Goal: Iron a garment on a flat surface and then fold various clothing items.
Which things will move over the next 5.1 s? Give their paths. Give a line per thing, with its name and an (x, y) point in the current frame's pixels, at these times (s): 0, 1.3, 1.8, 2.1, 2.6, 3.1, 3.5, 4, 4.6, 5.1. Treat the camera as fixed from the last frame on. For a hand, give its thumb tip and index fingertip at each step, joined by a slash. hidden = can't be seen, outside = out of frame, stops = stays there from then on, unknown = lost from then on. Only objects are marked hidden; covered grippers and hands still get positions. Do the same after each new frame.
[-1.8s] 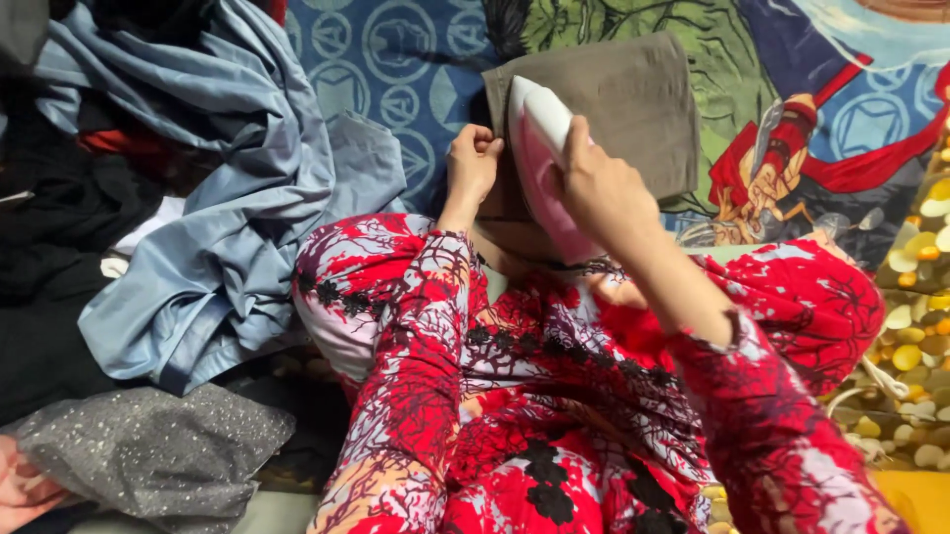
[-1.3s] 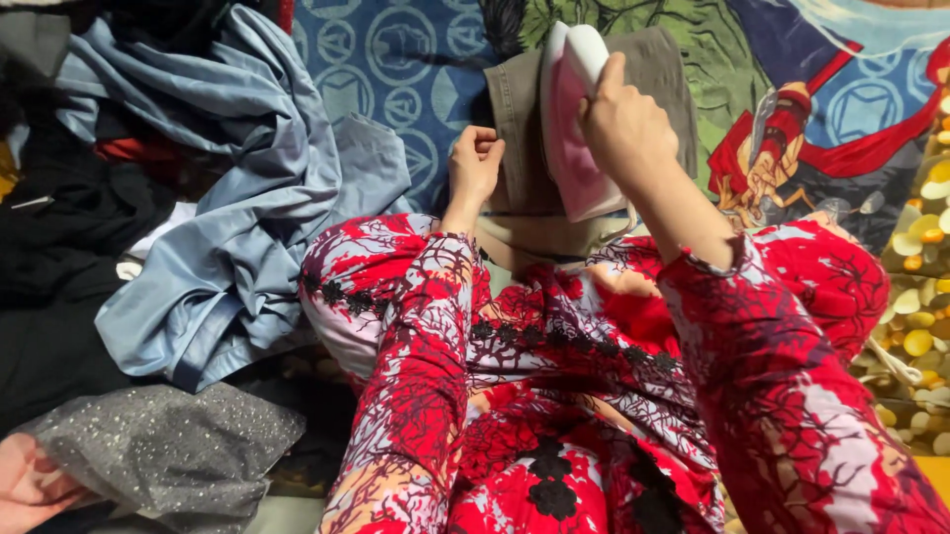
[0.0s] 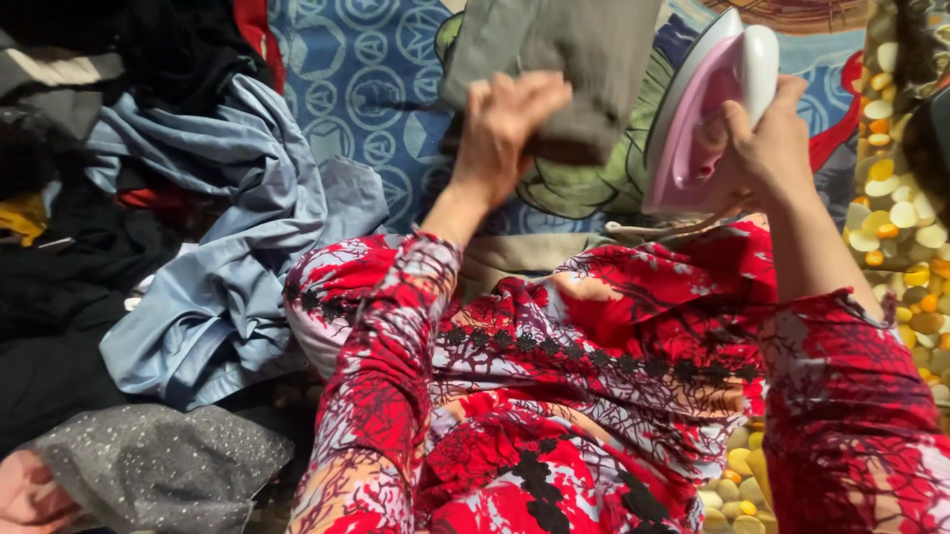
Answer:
pink and white iron: (710, 122) (548, 164) (557, 127) (604, 120) (710, 119) (661, 143) stops
folded olive-gray trousers: (557, 59) (511, 147) stops
left hand: (526, 141)/(567, 89) (511, 180)/(503, 183) (513, 179)/(503, 183) (576, 162)/(571, 130) (617, 200)/(630, 160) (571, 208)/(573, 192) (517, 211)/(514, 194) (480, 94)/(471, 72) outside outside
right hand: (729, 105)/(773, 83) (559, 160)/(582, 127) (567, 105)/(599, 87) (615, 125)/(613, 125) (638, 155)/(690, 141) (616, 197)/(642, 190) (530, 218)/(548, 193) (500, 86)/(513, 64) outside outside

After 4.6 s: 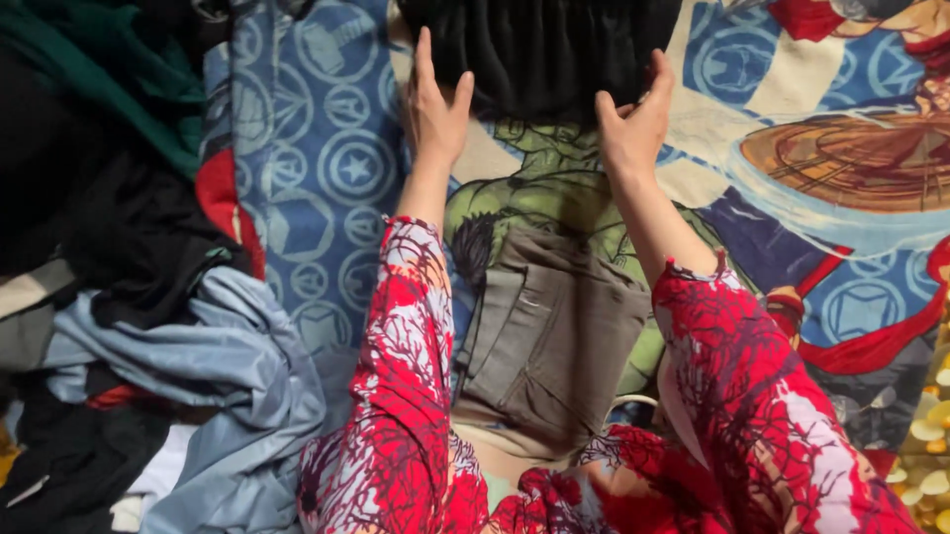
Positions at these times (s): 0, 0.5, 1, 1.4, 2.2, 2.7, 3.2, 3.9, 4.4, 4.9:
black elastic-waist trousers: (537, 52) (534, 92) (521, 248) (529, 256) (535, 247) (535, 224) (525, 216) (531, 227) (514, 214) (526, 230)
left hand: (462, 73)/(421, 28) (437, 185)/(431, 179) (456, 394)/(453, 378) (514, 370)/(517, 347) (488, 374)/(457, 345) (460, 348)/(438, 337) (467, 361)/(458, 343) (391, 387)/(344, 346) (443, 364)/(404, 349) (473, 361)/(429, 338)
right hand: (605, 93)/(658, 51) (625, 181)/(638, 174) (606, 394)/(632, 362) (589, 359)/(611, 339) (595, 341)/(632, 326) (606, 333)/(648, 289) (608, 327)/(608, 314) (677, 300)/(712, 264) (640, 311)/(667, 279) (621, 340)/(651, 312)

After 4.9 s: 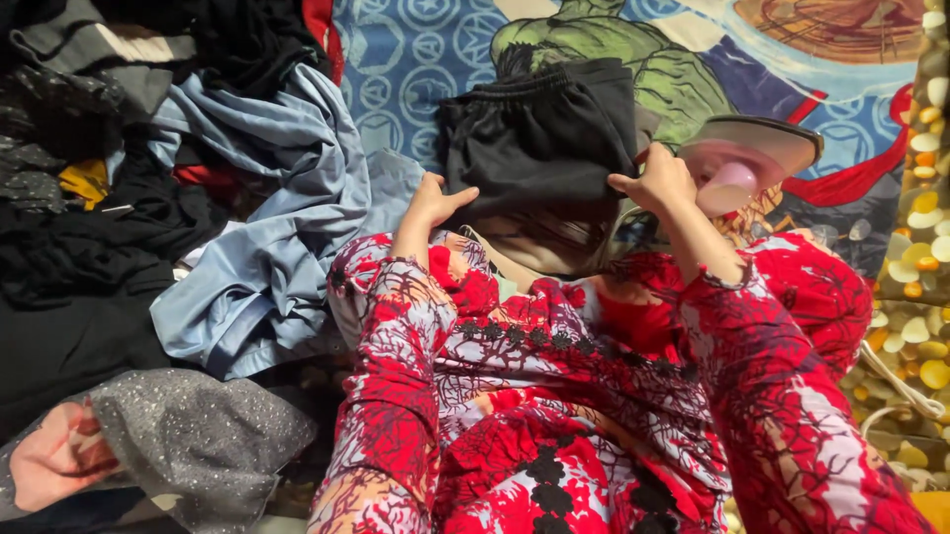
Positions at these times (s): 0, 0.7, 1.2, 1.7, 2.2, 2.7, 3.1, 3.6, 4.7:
folded olive-gray trousers: (549, 234) (549, 234) (549, 234) (549, 234) (551, 215) (552, 199) (526, 228) (528, 81) outside
black elastic-waist trousers: (540, 141) (545, 142) (545, 100) (577, 165) (577, 180) (558, 121) (533, 142) (534, 48) outside
left hand: (474, 195)/(437, 178) (480, 185)/(420, 187) (477, 151)/(469, 130) (590, 244)/(584, 234) (598, 258)/(596, 286) (501, 172)/(506, 175) (468, 187)/(459, 188) (458, 30)/(452, 34) outside
right hand: (612, 182)/(644, 163) (612, 167)/(652, 146) (631, 50)/(637, 33) (653, 123)/(677, 106) (639, 133)/(646, 132) (640, 102)/(654, 107) (593, 203)/(593, 200) (606, 71)/(616, 57) outside

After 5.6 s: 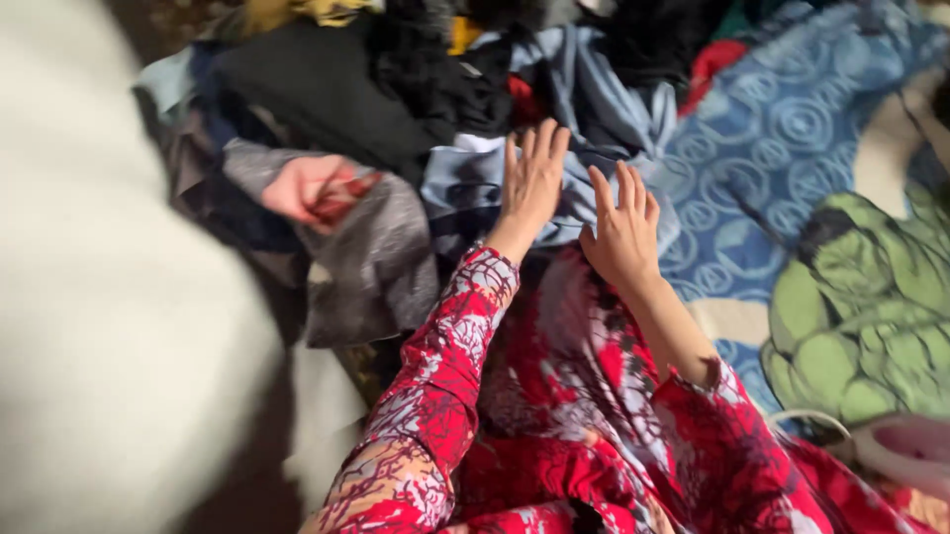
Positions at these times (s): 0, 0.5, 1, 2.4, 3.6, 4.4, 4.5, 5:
dark gray dotted shirt: outside outside outside outside (666, 103) (750, 188) (762, 194) (889, 332)
left hand: (556, 160)/(565, 130) (458, 137)/(449, 112) (459, 80)/(447, 72) (468, 41)/(452, 14) (846, 305)/(847, 291) (769, 253)/(787, 243) (903, 370)/(938, 367) (876, 258)/(903, 253)
right hand: (584, 230)/(594, 167) (533, 250)/(511, 196) (540, 244)/(525, 194) (535, 228)/(525, 177) (711, 215)/(702, 199) (949, 388)/(943, 371) outside/(894, 327) outside

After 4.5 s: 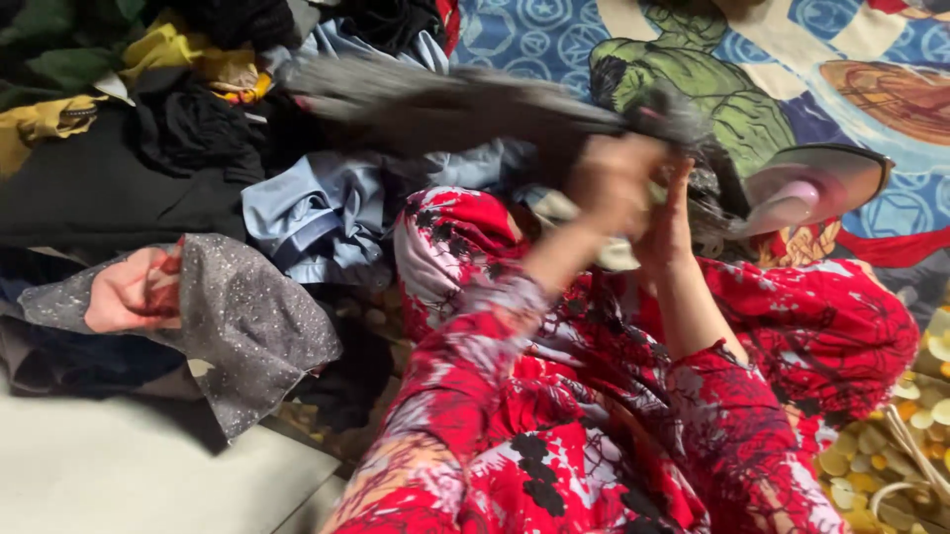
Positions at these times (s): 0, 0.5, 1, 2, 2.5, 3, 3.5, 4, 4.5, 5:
dark gray dotted shirt: (527, 119) (664, 169) (634, 81) (664, 147) (688, 158) (660, 122) (603, 163) (620, 151) (715, 228) (701, 246)
left hand: (649, 171)/(662, 156) (591, 111)/(601, 98) outside (586, 96)/(585, 97) (600, 113)/(609, 84) unknown
right hand: (690, 169)/(649, 157) (761, 154)/(746, 169) (882, 97)/(936, 40) (730, 149)/(740, 141) (840, 81)/(842, 60) (908, 67)/(910, 62) (585, 284)/(573, 262) (601, 189)/(588, 180) (632, 181)/(622, 170) (652, 196)/(647, 174)

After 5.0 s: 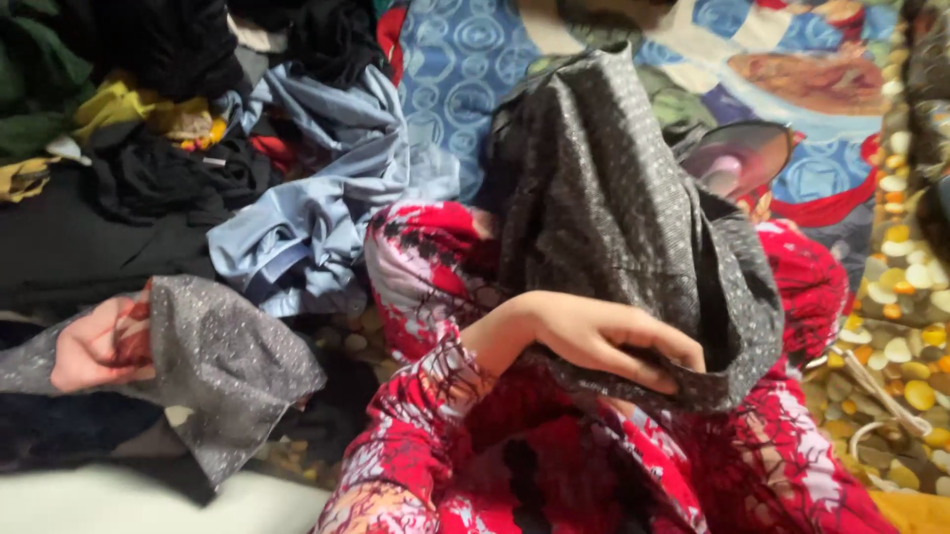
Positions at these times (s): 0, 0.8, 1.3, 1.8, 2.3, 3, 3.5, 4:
dark gray dotted shirt: (631, 223) (523, 159) (477, 166) (503, 206) (501, 201) (496, 215) (500, 167) (504, 189)
left hand: (662, 371)/(689, 366) (410, 75)/(425, 66) (295, 117)/(314, 116) (397, 167)/(387, 138) (512, 61)/(512, 55) (464, 193)/(468, 183) (417, 56)/(423, 36) (486, 162)/(499, 120)
right hand: (590, 183)/(582, 163) (592, 189)/(582, 166) (603, 163)/(623, 129) (570, 298)/(553, 278) (561, 183)/(550, 140) (574, 180)/(579, 161) (635, 116)/(657, 95) (589, 124)/(589, 85)

